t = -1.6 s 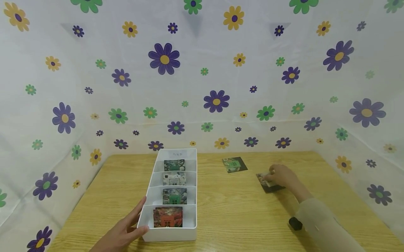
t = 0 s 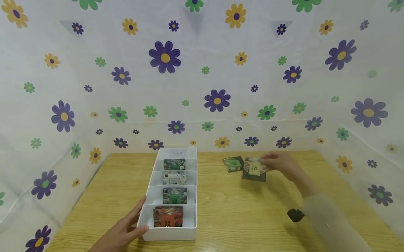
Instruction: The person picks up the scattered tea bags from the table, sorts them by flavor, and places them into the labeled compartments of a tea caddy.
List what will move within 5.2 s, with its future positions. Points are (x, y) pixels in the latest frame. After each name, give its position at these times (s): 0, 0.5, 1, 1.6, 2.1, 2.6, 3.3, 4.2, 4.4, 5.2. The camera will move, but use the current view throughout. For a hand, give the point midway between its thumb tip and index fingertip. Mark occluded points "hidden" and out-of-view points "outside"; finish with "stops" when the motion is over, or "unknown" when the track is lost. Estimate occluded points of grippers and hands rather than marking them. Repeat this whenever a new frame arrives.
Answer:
tea bag with yellow label: (254, 169) (232, 149) (212, 143) (190, 140) (180, 150) (177, 155) stops
right hand: (260, 159) (241, 142) (222, 135) (201, 131) (188, 142) (187, 150) (213, 140) (239, 156) (236, 160) (241, 172)

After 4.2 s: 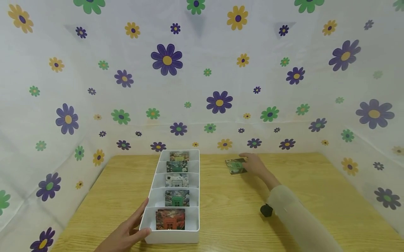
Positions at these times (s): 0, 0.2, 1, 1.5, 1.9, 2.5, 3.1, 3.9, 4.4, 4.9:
tea bag with light green label: (237, 166) (237, 166) (239, 169) (241, 172) (242, 172) (240, 173) (223, 151) (187, 143) (181, 149) (179, 155)
right hand: (241, 158) (239, 161) (244, 174) (246, 170) (243, 165) (247, 165) (232, 144) (197, 134) (190, 141) (187, 149)

